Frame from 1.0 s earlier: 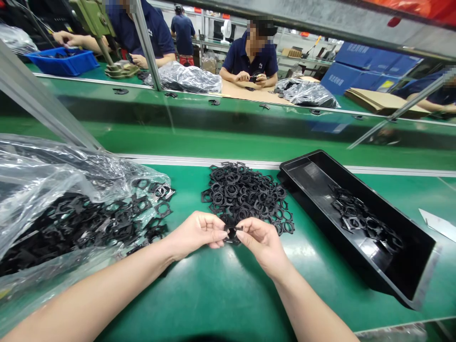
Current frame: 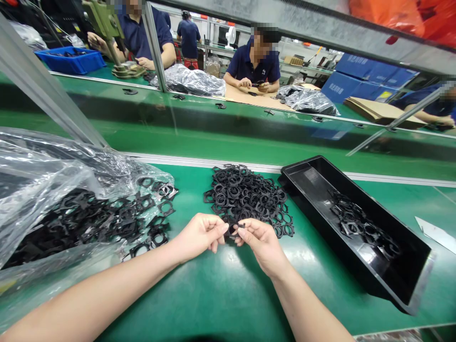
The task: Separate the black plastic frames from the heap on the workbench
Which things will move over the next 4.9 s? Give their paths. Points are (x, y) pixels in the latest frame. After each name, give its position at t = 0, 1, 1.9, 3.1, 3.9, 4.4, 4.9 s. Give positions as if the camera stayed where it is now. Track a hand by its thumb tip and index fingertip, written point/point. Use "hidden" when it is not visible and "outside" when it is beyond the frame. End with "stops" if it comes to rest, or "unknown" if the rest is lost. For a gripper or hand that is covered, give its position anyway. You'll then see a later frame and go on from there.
left hand: (234, 228)/(226, 240) (232, 226)/(228, 234) (213, 213)/(211, 217) (228, 243)/(232, 243) (225, 260)/(236, 241) (222, 250)/(232, 241) (221, 252)/(233, 243)
right hand: (238, 230)/(235, 228) (236, 233)/(232, 230) (272, 204)/(277, 196) (233, 256)/(234, 253) (237, 253)/(234, 252) (236, 254)/(233, 244) (237, 252)/(236, 258)

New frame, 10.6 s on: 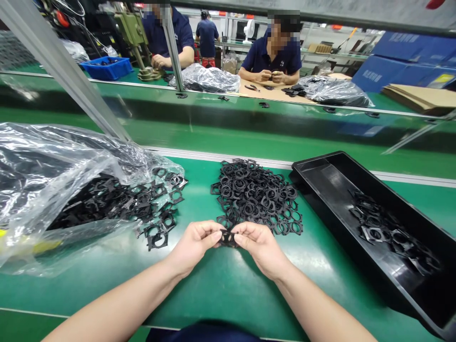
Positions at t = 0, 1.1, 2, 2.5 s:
black plastic frame: (227, 237) (230, 235) (227, 247) (232, 235)
left hand: (227, 233)/(227, 236) (229, 234)/(224, 240) (221, 249)/(225, 255) (226, 231)/(231, 236)

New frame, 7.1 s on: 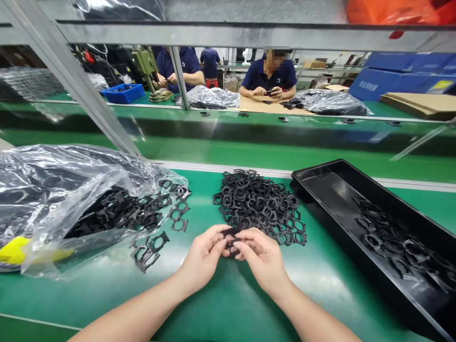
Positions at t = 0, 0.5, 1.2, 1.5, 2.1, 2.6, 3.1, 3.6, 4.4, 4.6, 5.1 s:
black plastic frame: (232, 239) (228, 244) (229, 246) (230, 247) (231, 249) (227, 243) (231, 245) stops
left hand: (229, 239)/(233, 230) (225, 255)/(236, 235) (223, 251)/(233, 236) (223, 254)/(234, 238) (227, 250)/(233, 242) (223, 243)/(224, 238) (224, 248)/(229, 241) stops
right hand: (237, 244)/(234, 241) (237, 248)/(231, 246) (237, 248)/(233, 247) (238, 248)/(236, 250) (235, 250)/(236, 247) (237, 247)/(233, 248) (239, 245)/(236, 251) (235, 255)/(231, 250) (234, 252)/(233, 251) (236, 251)/(236, 253) (240, 253)/(233, 250)

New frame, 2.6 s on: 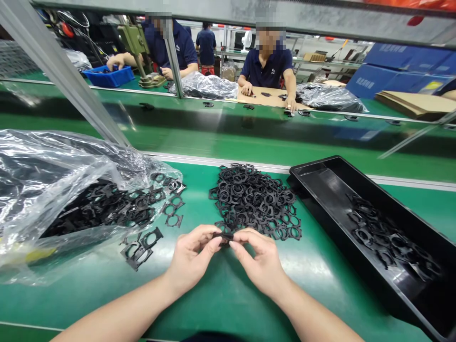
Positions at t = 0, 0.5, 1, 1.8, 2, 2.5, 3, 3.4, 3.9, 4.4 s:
black plastic frame: (224, 239) (229, 241) (228, 243) (226, 243) (226, 244) (226, 243) (226, 244) (226, 243) (227, 243) (233, 242)
left hand: (220, 239)/(221, 234) (221, 244)/(226, 237) (222, 246)/(229, 238) (220, 247)/(229, 240) (220, 247)/(229, 240) (220, 246)/(227, 240) (221, 247)/(228, 241) (220, 246)/(227, 239) (221, 246)/(228, 238) (225, 258)/(228, 238)

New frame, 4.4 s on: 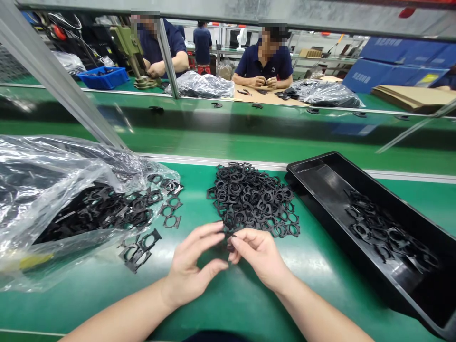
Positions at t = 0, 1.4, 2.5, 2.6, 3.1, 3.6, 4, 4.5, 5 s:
left hand: (222, 257)/(225, 237) (223, 242)/(224, 249) (224, 241)/(225, 241) (225, 242)/(225, 242) (224, 239)/(220, 241) (226, 239)/(219, 247) (221, 238)/(216, 245) (223, 236)/(221, 242) (222, 241)/(226, 243)

